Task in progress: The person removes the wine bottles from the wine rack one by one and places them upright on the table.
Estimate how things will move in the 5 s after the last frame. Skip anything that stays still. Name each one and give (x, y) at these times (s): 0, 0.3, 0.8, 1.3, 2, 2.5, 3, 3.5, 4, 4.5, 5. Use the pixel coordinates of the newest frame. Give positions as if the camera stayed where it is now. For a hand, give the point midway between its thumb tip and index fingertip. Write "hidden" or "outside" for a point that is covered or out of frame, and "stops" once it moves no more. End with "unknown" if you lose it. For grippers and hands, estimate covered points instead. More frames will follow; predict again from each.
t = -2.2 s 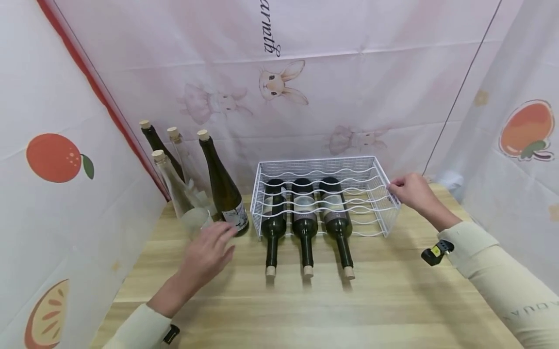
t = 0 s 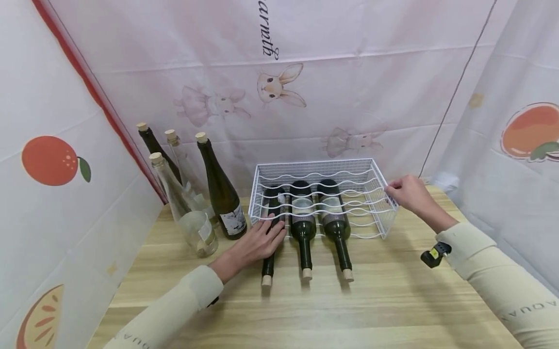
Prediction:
dark green wine bottle with cork: (272, 227) (270, 232) (271, 235) (268, 242) (264, 246) (261, 249) (260, 250) (258, 250) (254, 240) (253, 224) (264, 215)
left hand: (276, 230) (274, 236) (271, 241) (264, 247) (262, 254) (260, 256) (259, 257) (258, 254) (257, 239) (254, 218) (264, 207)
right hand: (381, 191) (381, 191) (380, 191) (381, 191) (381, 190) (381, 190) (381, 189) (377, 183) (354, 191) (331, 205) (308, 213)

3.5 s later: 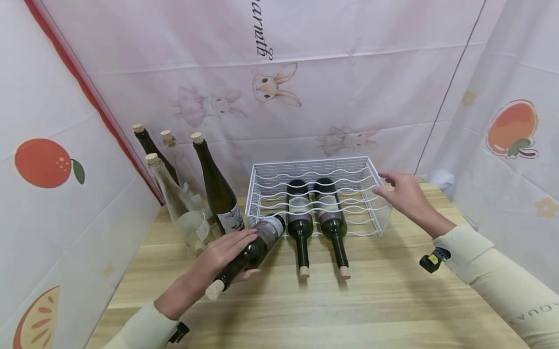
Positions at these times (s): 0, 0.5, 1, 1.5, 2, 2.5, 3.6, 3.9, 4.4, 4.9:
dark green wine bottle with cork: (254, 248) (250, 238) (250, 223) (260, 214) (279, 207) (296, 205) (331, 204) (344, 198) (383, 191) (417, 185)
left hand: (255, 252) (253, 238) (250, 217) (261, 205) (280, 197) (296, 194) (317, 195) (311, 204) (292, 227) (295, 236)
right hand: (372, 181) (349, 189) (327, 203) (304, 211) (292, 215) (294, 214) (324, 210) (340, 205) (377, 198) (413, 190)

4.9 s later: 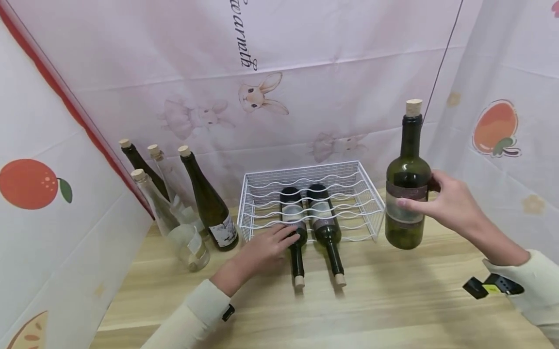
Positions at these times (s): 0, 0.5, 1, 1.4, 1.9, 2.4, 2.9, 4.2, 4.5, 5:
dark green wine bottle with cork: (407, 187) (413, 174) (410, 165) (418, 163) (422, 164) (422, 165) (426, 164) stops
left hand: (289, 245) (298, 237) (297, 235) (299, 234) (298, 234) (298, 234) (298, 233) (297, 235) (296, 238) (294, 242)
right hand: (403, 192) (409, 180) (407, 169) (414, 166) (419, 166) (421, 166) (423, 166) (434, 164) (435, 165) (429, 166)

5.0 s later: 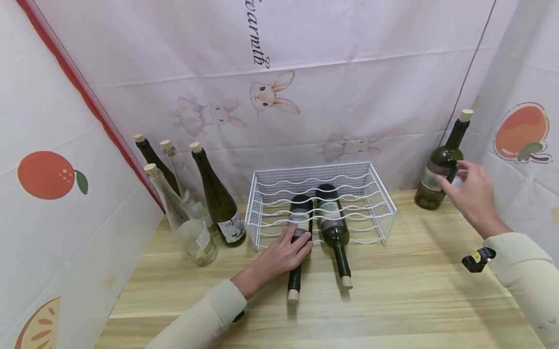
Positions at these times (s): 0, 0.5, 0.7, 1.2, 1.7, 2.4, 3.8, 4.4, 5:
dark green wine bottle with cork: (300, 239) (299, 243) (297, 244) (294, 251) (290, 253) (288, 258) (279, 246) (278, 241) (283, 240)
left hand: (302, 242) (301, 248) (298, 248) (293, 254) (287, 257) (285, 265) (278, 244) (275, 237) (282, 236)
right hand: (444, 170) (431, 173) (424, 176) (415, 178) (403, 181) (389, 184) (325, 216) (297, 243) (284, 244)

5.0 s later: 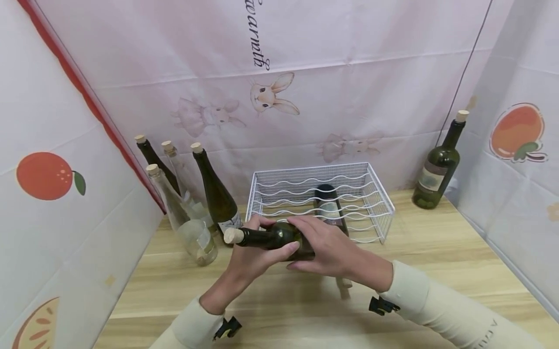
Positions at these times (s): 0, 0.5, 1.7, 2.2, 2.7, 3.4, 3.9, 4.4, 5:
dark green wine bottle with cork: (283, 238) (285, 239) (303, 234) (316, 232) (337, 227) (390, 209) (420, 198) (437, 192) (446, 190)
left hand: (283, 234) (285, 233) (300, 227) (309, 227) (318, 231) (321, 240) (323, 241) (329, 233) (336, 232)
right hand: (284, 243) (282, 241) (302, 236) (314, 234) (334, 230) (383, 209) (412, 200) (430, 191) (441, 189)

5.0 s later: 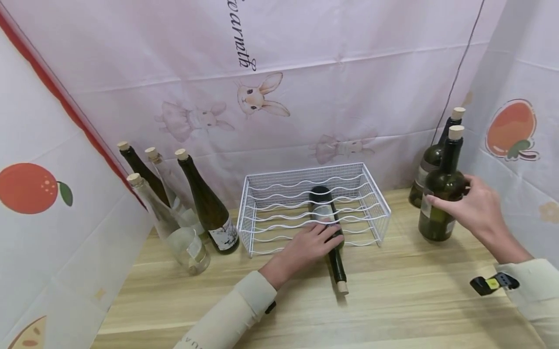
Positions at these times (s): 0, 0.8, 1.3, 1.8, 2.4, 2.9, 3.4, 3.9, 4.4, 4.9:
dark green wine bottle with cork: (444, 190) (440, 189) (434, 185) (426, 180) stops
dark green wine bottle with cork: (329, 230) (329, 230) (330, 231) (330, 231) (329, 232) (329, 232) (327, 233) (325, 235) (322, 237) (321, 241)
left hand: (331, 237) (336, 240) (338, 239) (336, 241) (334, 240) (334, 238) (331, 237) (326, 238) (321, 237) (317, 242)
right hand: (438, 189) (437, 186) (432, 184) (425, 178) (422, 177) (423, 178) (419, 182) (426, 179) (428, 179) (424, 184)

